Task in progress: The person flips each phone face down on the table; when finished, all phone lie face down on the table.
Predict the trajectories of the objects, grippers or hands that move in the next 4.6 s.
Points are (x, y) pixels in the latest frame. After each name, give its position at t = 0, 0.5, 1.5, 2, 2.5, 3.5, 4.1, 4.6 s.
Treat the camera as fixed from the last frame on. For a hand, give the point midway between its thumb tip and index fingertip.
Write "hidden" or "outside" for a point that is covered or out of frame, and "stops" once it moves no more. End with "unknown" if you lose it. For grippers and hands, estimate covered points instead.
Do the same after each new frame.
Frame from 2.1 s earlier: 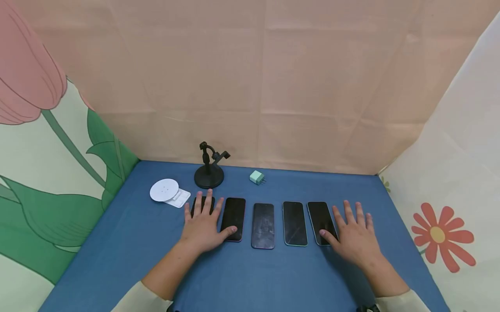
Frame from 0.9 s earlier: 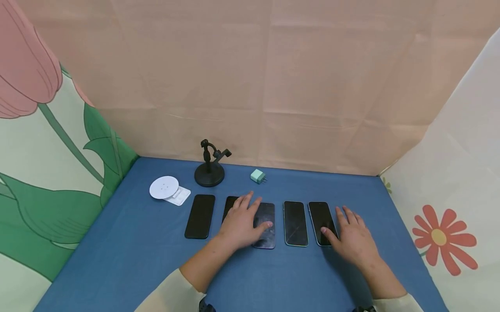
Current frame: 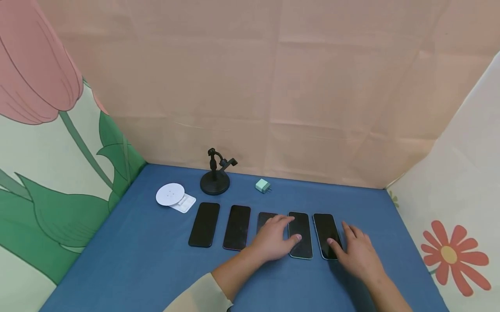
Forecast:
left hand: (293, 226) (304, 231) (318, 232) (318, 230) (314, 230) (311, 225) (314, 223) (314, 229)
right hand: (333, 231) (332, 232) (329, 234) (329, 234) (330, 233) (325, 231) stops

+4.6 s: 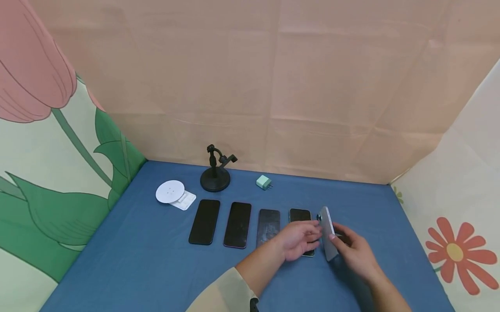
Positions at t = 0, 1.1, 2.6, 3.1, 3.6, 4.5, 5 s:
left hand: (316, 227) (319, 232) (315, 231) (311, 229) (301, 226) (288, 219) (286, 219)
right hand: (326, 227) (339, 232) (336, 240) (323, 236) (313, 233) (305, 230) (305, 230)

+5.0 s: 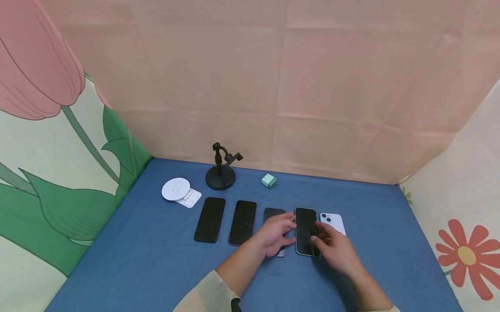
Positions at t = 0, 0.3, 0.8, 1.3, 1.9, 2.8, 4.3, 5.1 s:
left hand: (291, 218) (289, 217) (286, 212) (287, 209) (289, 208) (294, 219) (291, 220) (284, 216)
right hand: (311, 230) (311, 229) (304, 226) (299, 226) (298, 227) (308, 228) (315, 238) (306, 232)

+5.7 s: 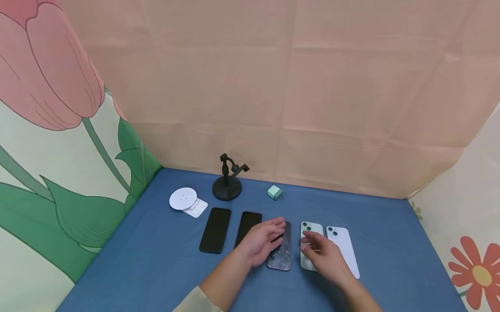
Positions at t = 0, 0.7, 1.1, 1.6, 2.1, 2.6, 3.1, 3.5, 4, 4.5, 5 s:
pink phone: (279, 245) (279, 245) (279, 244) (281, 244) (286, 243) (288, 240) (287, 240) (284, 240) (280, 240) (278, 241) (282, 239)
left hand: (278, 223) (265, 223) (264, 224) (267, 227) (273, 229) (284, 233) (285, 235) (281, 234) (274, 234) (268, 236) (270, 236)
right hand: (298, 240) (286, 241) (285, 241) (287, 239) (293, 235) (291, 233) (288, 234) (288, 235) (285, 241) stops

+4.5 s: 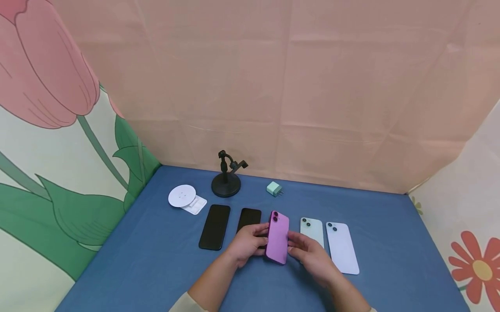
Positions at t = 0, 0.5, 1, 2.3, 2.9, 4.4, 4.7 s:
left hand: (267, 232) (270, 233) (268, 232) (260, 229) (247, 224) (227, 215) (226, 215)

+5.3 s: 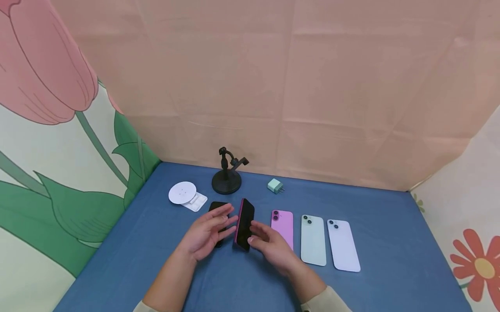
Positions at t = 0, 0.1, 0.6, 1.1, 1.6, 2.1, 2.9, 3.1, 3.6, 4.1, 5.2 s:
left hand: (226, 211) (226, 211) (231, 210) (231, 212) (232, 215) (233, 215) (229, 213) (229, 212) (230, 212) (229, 214) (206, 214)
right hand: (246, 231) (245, 229) (241, 229) (243, 228) (249, 227) (255, 230) (256, 233) (255, 233) (255, 233) (254, 230) (227, 229)

